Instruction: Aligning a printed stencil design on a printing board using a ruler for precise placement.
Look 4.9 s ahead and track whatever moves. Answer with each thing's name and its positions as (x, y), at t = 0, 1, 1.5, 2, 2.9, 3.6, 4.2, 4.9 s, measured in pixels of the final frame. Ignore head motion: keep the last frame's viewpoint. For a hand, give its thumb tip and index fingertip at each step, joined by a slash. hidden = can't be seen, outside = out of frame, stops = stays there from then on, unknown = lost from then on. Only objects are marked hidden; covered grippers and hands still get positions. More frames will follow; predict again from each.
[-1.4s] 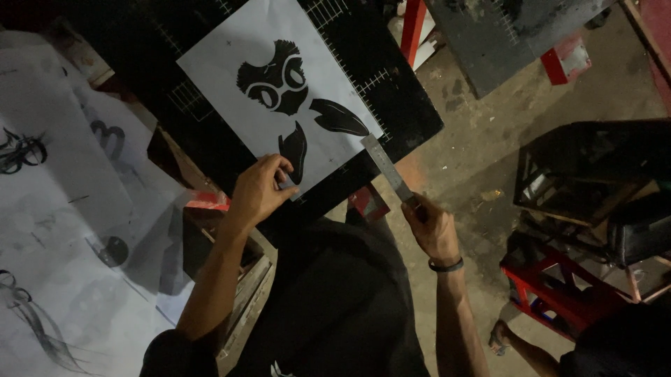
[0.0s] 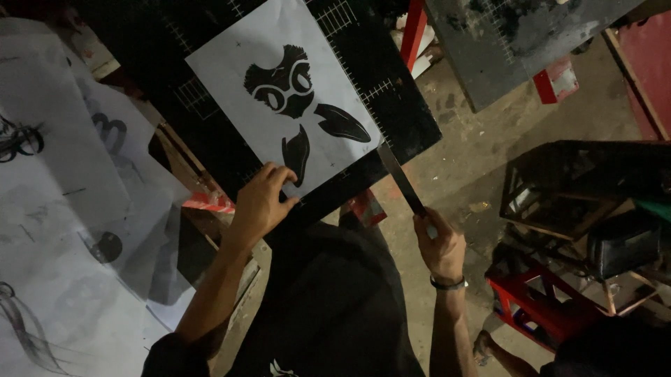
metal ruler: (402, 181) (401, 181) (388, 175) (390, 174) (389, 173) (389, 173) (389, 173) (343, 204)
right hand: (418, 214)/(419, 211) (419, 216)/(419, 212) (401, 208)/(404, 208) (403, 203)/(406, 213) (402, 205)/(405, 205) (402, 208)/(407, 205) (401, 207)/(403, 203) (365, 241)/(367, 231)

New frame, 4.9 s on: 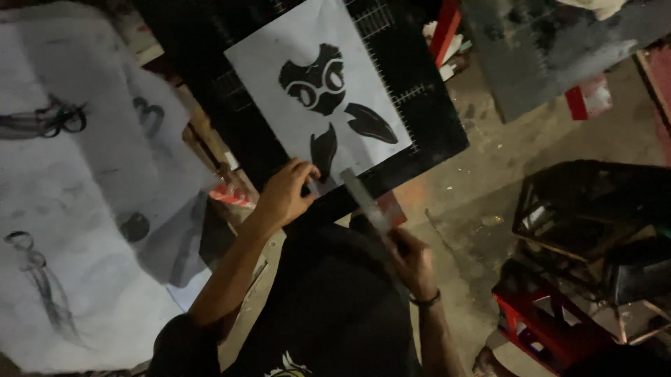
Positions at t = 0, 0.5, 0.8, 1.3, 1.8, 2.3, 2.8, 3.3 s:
metal ruler: (366, 203) (345, 212) (344, 214) (344, 214) (344, 214) (344, 214) (344, 213) (375, 205)
left hand: (315, 196)/(317, 177) (318, 191)/(314, 177) (320, 191)/(315, 178) (321, 188)/(315, 177) (321, 188)/(314, 176) (321, 188)/(314, 177) (321, 188)/(314, 176) (327, 181)/(315, 177)
right hand: (385, 242)/(387, 232) (356, 248)/(363, 242) (353, 251)/(359, 253) (353, 249)/(360, 258) (355, 250)/(360, 256) (352, 250)/(358, 253) (352, 251)/(363, 245) (385, 254)/(383, 245)

